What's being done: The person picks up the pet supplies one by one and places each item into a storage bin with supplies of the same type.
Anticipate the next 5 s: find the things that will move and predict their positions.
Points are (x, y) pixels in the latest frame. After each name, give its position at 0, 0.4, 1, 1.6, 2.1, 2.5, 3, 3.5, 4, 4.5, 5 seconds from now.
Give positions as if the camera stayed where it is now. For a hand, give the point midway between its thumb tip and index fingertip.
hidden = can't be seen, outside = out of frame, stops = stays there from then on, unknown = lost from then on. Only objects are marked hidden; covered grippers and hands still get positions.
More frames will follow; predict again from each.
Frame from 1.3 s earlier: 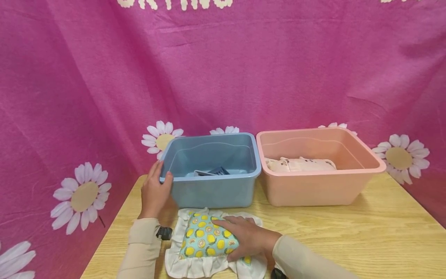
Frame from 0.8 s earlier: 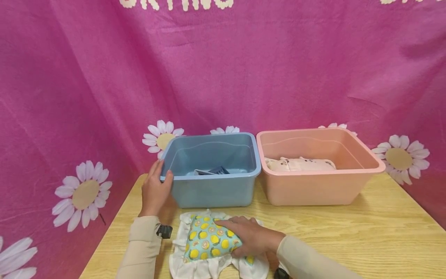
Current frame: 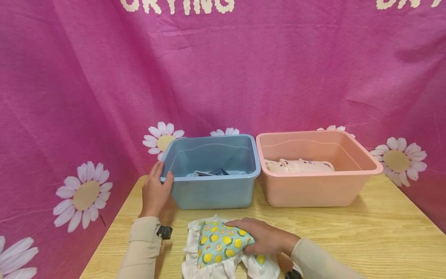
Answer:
lemon-print pet pillow with white ruffle: (233, 246) (237, 245) (243, 240) (249, 233) (257, 227) (263, 221) (273, 212) (279, 206) (288, 197) (293, 188) (301, 173)
right hand: (237, 232) (241, 231) (248, 227) (255, 220) (264, 216) (270, 211) (279, 201) (286, 197) (297, 188) (300, 179) (310, 169)

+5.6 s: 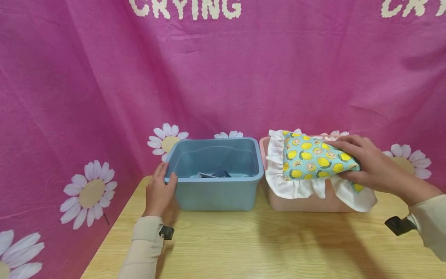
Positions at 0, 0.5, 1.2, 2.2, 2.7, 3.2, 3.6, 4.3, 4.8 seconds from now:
lemon-print pet pillow with white ruffle: (320, 163) (327, 154) (322, 150) (312, 157) (310, 159) (309, 160) (308, 159) stops
right hand: (331, 160) (337, 151) (331, 146) (314, 154) (311, 157) (311, 158) (312, 158) (315, 158) (316, 158)

